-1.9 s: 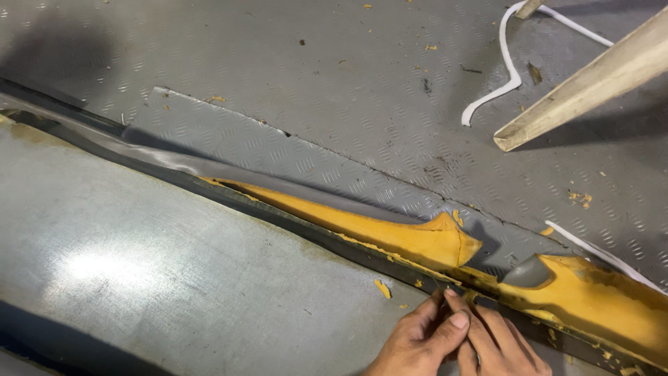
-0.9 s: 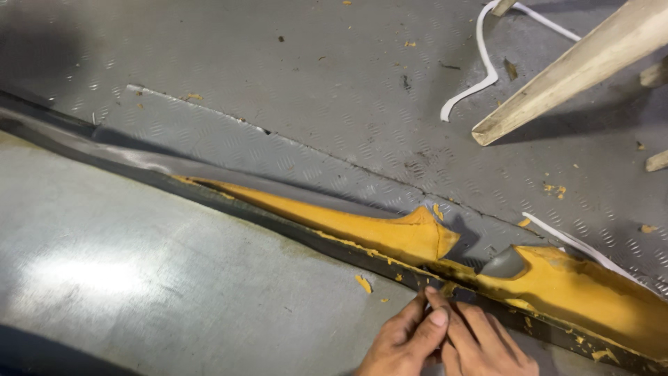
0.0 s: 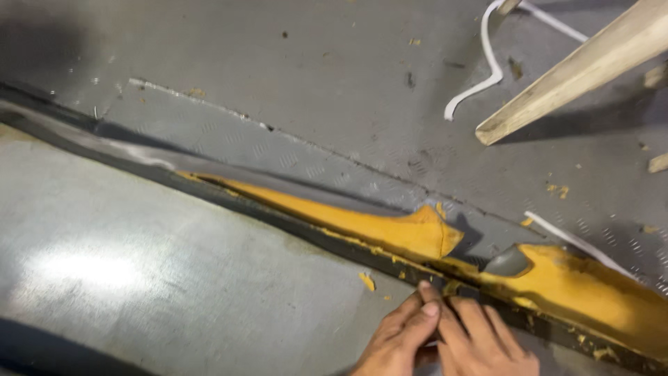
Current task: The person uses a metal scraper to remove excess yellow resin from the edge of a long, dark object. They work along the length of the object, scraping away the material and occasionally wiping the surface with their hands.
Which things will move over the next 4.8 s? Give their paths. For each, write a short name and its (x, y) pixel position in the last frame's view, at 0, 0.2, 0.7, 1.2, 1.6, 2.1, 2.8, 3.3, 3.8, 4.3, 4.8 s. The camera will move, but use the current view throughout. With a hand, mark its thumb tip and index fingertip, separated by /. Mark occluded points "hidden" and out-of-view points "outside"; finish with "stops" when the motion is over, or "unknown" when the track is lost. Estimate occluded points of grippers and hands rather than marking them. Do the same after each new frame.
flat metal scraper: (437, 311) (448, 313) (447, 315) (439, 315) (441, 312) (431, 308) (401, 271) (372, 269) (381, 267) (405, 294) (439, 301)
left hand: (430, 304)/(439, 287) (444, 312)/(453, 295) (441, 306)/(449, 294) (433, 304)/(444, 288) (435, 305)/(446, 291) (412, 304)/(418, 286) (329, 236)/(315, 230) (324, 238)/(325, 227) (321, 230)/(321, 225) (345, 251)/(340, 237) (342, 256)/(346, 248)
right hand: (443, 323)/(433, 282) (456, 325)/(444, 286) (455, 325)/(443, 288) (447, 330)/(430, 284) (445, 328)/(433, 286) (442, 321)/(425, 279) (402, 278)/(415, 263) (373, 280)/(380, 263) (382, 279)/(392, 264) (396, 296)/(407, 277) (434, 310)/(440, 290)

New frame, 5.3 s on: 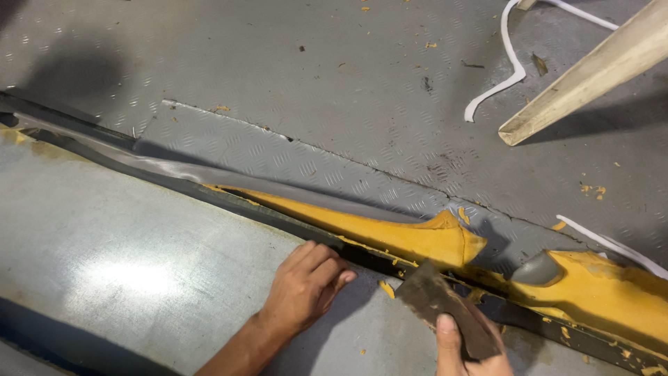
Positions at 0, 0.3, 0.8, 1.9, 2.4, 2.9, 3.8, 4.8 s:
flat metal scraper: (443, 307) (386, 357) (352, 355) stops
left hand: (357, 276)/(346, 267) (343, 253)/(344, 236) (338, 254)/(344, 241) (341, 250)/(340, 240) (346, 236)/(348, 253) (345, 242)/(352, 245) (343, 238)/(351, 246) (242, 206)/(234, 199)
right hand: (437, 315)/(441, 296) (400, 342)/(401, 320) (381, 264)/(386, 244) (362, 256)/(359, 248) (368, 306)/(370, 293) (373, 300)/(372, 286) (358, 239)/(363, 235) (347, 254)/(360, 236)

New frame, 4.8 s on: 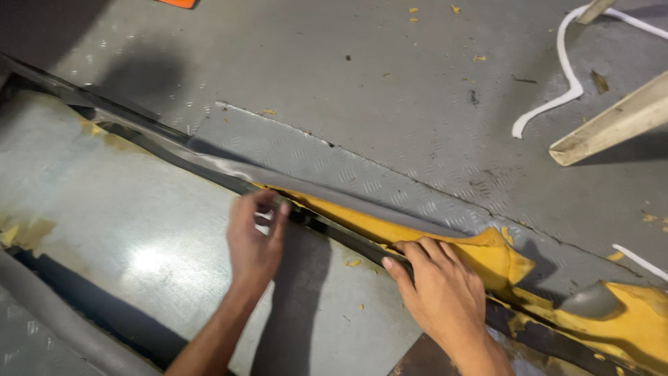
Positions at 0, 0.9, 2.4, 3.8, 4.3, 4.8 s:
left hand: (288, 208)/(281, 200) (264, 200)/(264, 182) (283, 203)/(285, 192) (368, 255)/(377, 247) (374, 263)/(367, 252) (376, 259)/(389, 247)
right hand: (389, 264)/(401, 247) (290, 209)/(298, 201) (362, 246)/(369, 232) (399, 262)/(397, 254) (394, 257)/(396, 248) (418, 251)/(424, 243)

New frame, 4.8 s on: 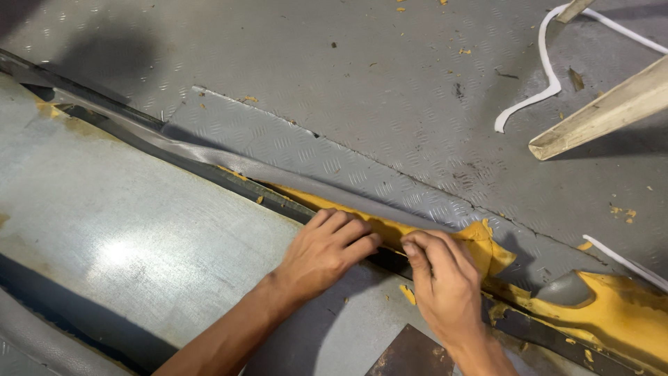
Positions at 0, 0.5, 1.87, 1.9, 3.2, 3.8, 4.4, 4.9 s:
left hand: (364, 253)/(377, 241) (386, 252)/(379, 243) (375, 241)/(370, 236) (375, 241)/(371, 235) (375, 246)/(364, 237) (386, 253)/(363, 242) (392, 261)/(366, 241) (388, 251)/(367, 238)
right hand: (406, 245)/(412, 237) (401, 259)/(409, 249) (387, 246)/(399, 246) (388, 245)/(399, 247) (382, 252)/(398, 246) (388, 256)/(403, 250) (399, 267)/(397, 246) (401, 264)/(399, 244)

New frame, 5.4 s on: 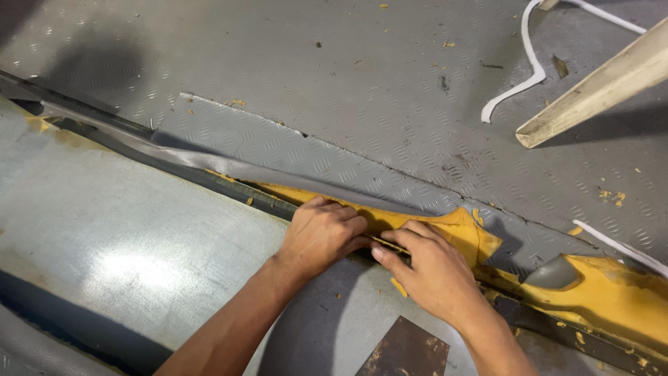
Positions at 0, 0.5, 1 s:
left hand: (371, 242)/(354, 233) (347, 241)/(361, 228) (378, 248)/(355, 237)
right hand: (380, 254)/(387, 237) (433, 271)/(430, 252) (415, 265)/(435, 265)

